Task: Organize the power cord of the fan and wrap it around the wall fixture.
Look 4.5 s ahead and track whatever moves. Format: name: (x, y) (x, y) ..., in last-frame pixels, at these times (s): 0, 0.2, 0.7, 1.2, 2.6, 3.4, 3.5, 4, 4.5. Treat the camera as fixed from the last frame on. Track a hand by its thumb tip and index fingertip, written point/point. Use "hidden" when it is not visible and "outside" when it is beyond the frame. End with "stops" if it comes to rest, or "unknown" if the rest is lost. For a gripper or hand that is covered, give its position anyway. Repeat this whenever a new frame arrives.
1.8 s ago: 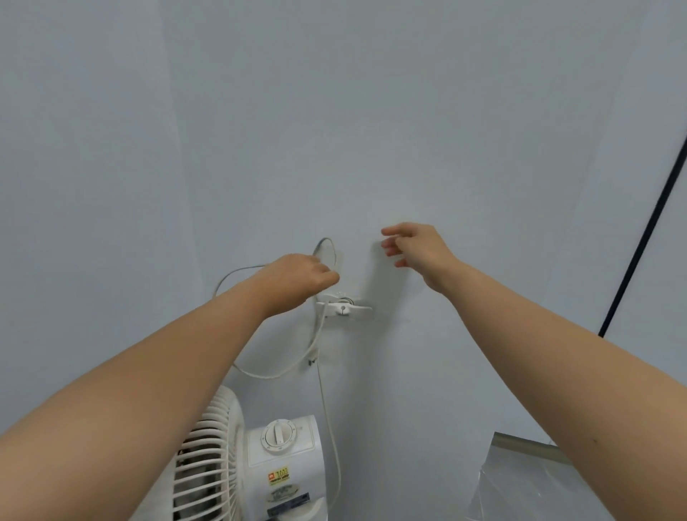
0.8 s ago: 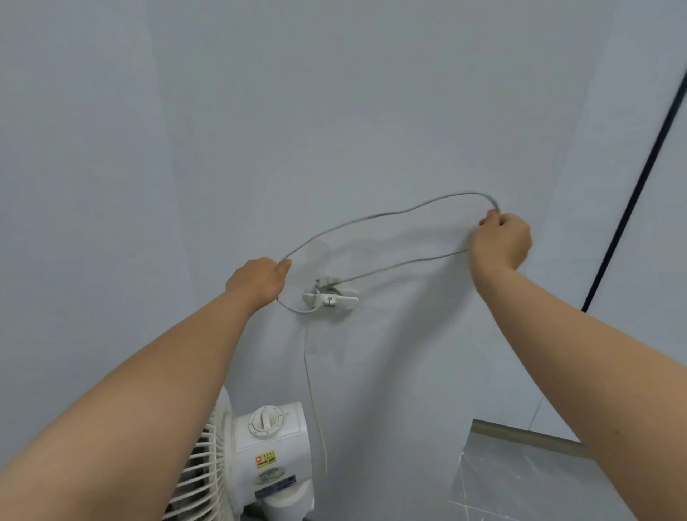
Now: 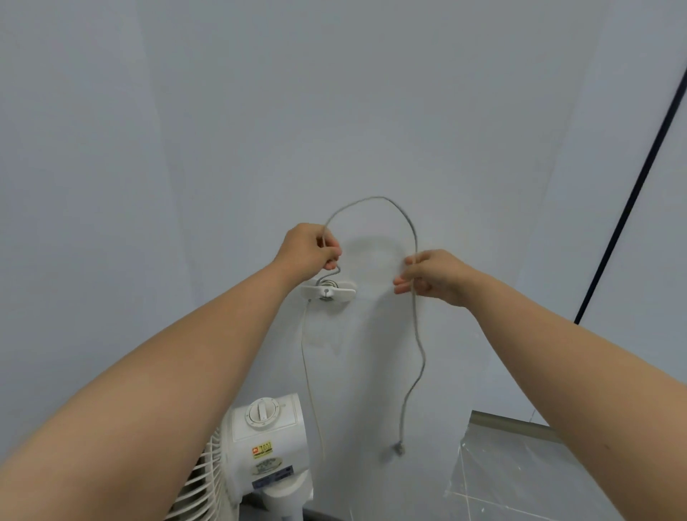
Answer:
white fan power cord: (354, 203) (362, 247) (370, 266) (362, 282) (342, 316) (305, 313) (302, 306) (289, 274) (312, 266)
left hand: (329, 254)/(333, 254) (337, 263)/(344, 266) (319, 286)/(327, 281) (318, 276)/(317, 286) (297, 364)/(305, 352) (259, 297)/(268, 304) (255, 294)/(258, 291) (264, 253)/(265, 248) (310, 222)/(318, 221)
right hand: (401, 277)/(401, 267) (378, 267)/(379, 264) (398, 283)/(399, 286) (389, 273)/(404, 295) (332, 334)/(326, 341) (371, 288)/(369, 297) (363, 284)/(360, 285) (342, 286)/(344, 297) (318, 260)/(310, 255)

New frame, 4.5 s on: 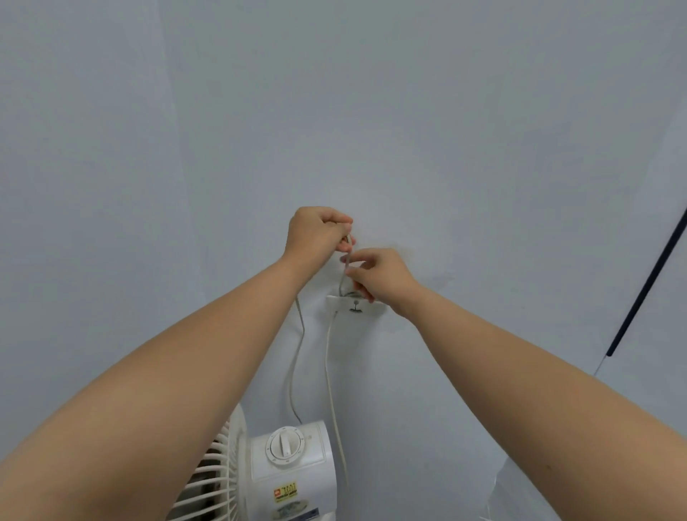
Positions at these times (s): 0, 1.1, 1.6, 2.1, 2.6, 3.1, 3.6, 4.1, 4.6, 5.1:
white fan power cord: (343, 275) (369, 258) (380, 258) (411, 307) (389, 308) (378, 296) (343, 345) (332, 338) (331, 342) (330, 344)
left hand: (343, 225)/(353, 224) (356, 261)/(350, 275) (367, 264)/(357, 283) (314, 270)/(311, 293) (340, 280)/(326, 298) (328, 302)/(311, 320) (305, 331)/(298, 343) (301, 327)/(306, 331) (302, 335)/(309, 328) (310, 338)/(321, 346)
right hand: (350, 268)/(341, 263) (383, 248)/(389, 260) (396, 257)/(403, 259) (503, 279)/(510, 296) (412, 323)/(420, 320) (398, 305)/(407, 333) (377, 335)/(373, 346) (345, 327)/(331, 357) (323, 359)/(316, 363) (310, 345)/(316, 376)

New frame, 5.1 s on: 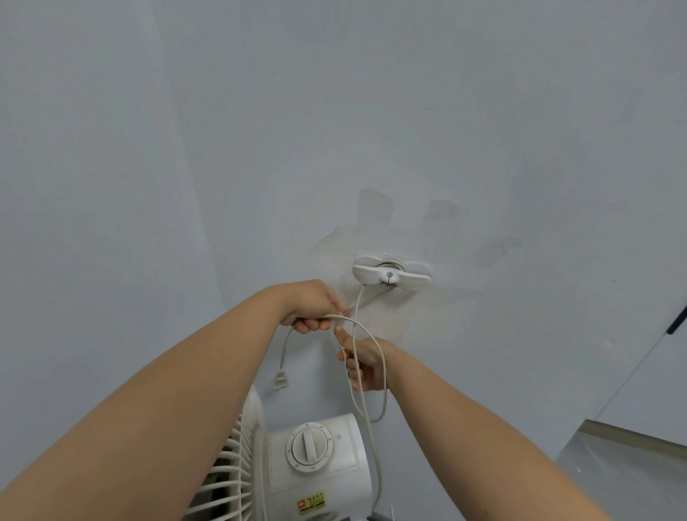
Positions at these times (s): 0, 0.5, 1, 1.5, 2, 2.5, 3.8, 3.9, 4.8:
white fan power cord: (356, 322) (349, 283) (354, 262) (352, 263) (347, 265) (389, 317) (352, 243) (353, 235) (388, 251)
left hand: (334, 315)/(346, 324) (333, 284)/(327, 290) (337, 242)/(326, 247) (337, 254)/(317, 265) (335, 260)/(322, 273) (333, 258)/(323, 274) (325, 205)/(315, 230) (335, 202)/(330, 227) (344, 205)/(348, 229)
right hand: (333, 322)/(340, 358) (385, 359)/(377, 362) (395, 252)/(402, 263) (395, 268)/(393, 274) (365, 274)/(377, 293) (474, 273)/(477, 295) (386, 253)/(375, 225) (370, 250)/(360, 231) (392, 218)/(393, 223)

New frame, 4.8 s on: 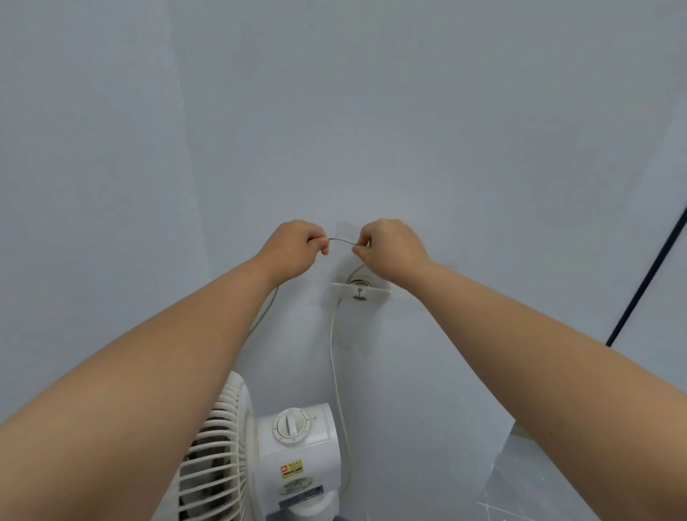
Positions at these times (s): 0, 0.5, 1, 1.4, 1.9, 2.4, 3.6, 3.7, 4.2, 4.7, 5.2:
white fan power cord: (356, 271) (364, 272) (377, 281) (385, 279) (396, 283) (387, 286) (381, 302) (380, 305) (361, 280) stops
left hand: (322, 235)/(325, 254) (337, 246)/(333, 265) (293, 256)/(289, 277) (332, 213)/(337, 233) (368, 254)/(377, 271) (378, 337)/(379, 353) (339, 307)/(359, 272) (339, 307)/(359, 273) (321, 320)/(339, 312) (355, 338)/(362, 344) (323, 301)/(319, 331)
right hand: (360, 246)/(361, 250) (381, 242)/(388, 249) (436, 280)/(431, 296) (405, 313)/(403, 320) (423, 341)/(414, 346) (443, 269)/(427, 294) (396, 316)/(401, 337) (391, 320)/(394, 340) (376, 356)/(369, 361) (355, 377)/(349, 387) (382, 345)/(375, 351)

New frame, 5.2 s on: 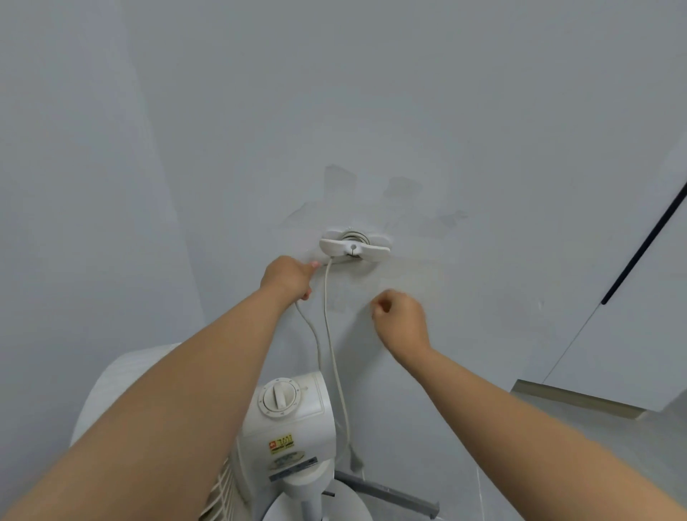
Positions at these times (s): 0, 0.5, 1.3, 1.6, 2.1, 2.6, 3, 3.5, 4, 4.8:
white fan power cord: (354, 236) (353, 235) (336, 229) (338, 212) (360, 230) (367, 226) (398, 220) (382, 238) (382, 246) (378, 273)
left hand: (313, 261)/(309, 294) (316, 217)/(314, 241) (327, 219)/(321, 233) (293, 215)/(283, 230) (313, 193)/(315, 216) (337, 187)/(341, 211) (385, 253)/(389, 286) (335, 258)/(354, 220) (333, 266)/(353, 218) (336, 271)/(367, 242)
right hand: (380, 307)/(371, 314) (378, 244)/(376, 248) (344, 237)/(334, 221) (354, 217)/(348, 227) (399, 205)/(416, 231) (468, 177)/(468, 201) (496, 189)/(478, 202) (483, 262)/(469, 266) (424, 303)/(418, 320) (394, 317)/(395, 338)

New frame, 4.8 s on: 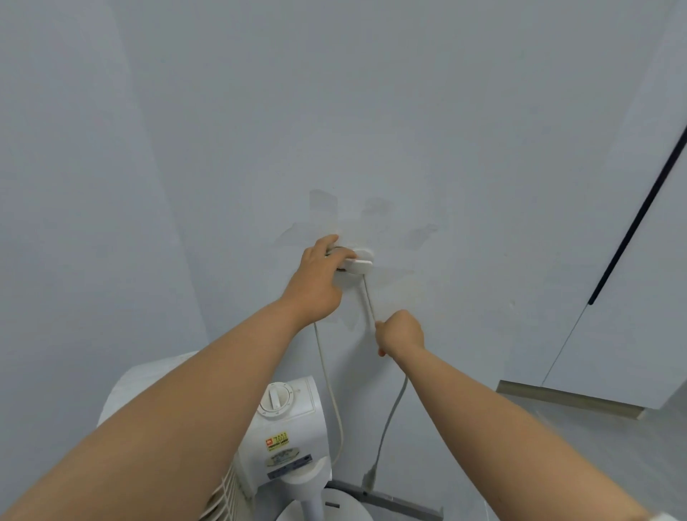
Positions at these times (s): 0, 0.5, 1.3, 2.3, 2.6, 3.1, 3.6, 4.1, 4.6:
white fan power cord: (365, 284) (341, 253) (339, 253) (338, 249) (322, 234) (341, 248) (343, 247) stops
left hand: (324, 283)/(350, 256) (311, 310)/(323, 305) (307, 281)/(289, 303) (307, 233)/(305, 242) (313, 223)/(307, 235) (338, 216)/(334, 236) (329, 243)/(317, 265) (324, 263)/(328, 274) (305, 278)/(337, 240)
right hand: (382, 324)/(383, 343) (346, 337)/(338, 354) (368, 323)/(369, 336) (358, 245)/(348, 235) (323, 235)/(321, 242) (371, 216)/(368, 233) (405, 232)/(400, 227) (411, 250)/(424, 264) (395, 278)/(409, 294)

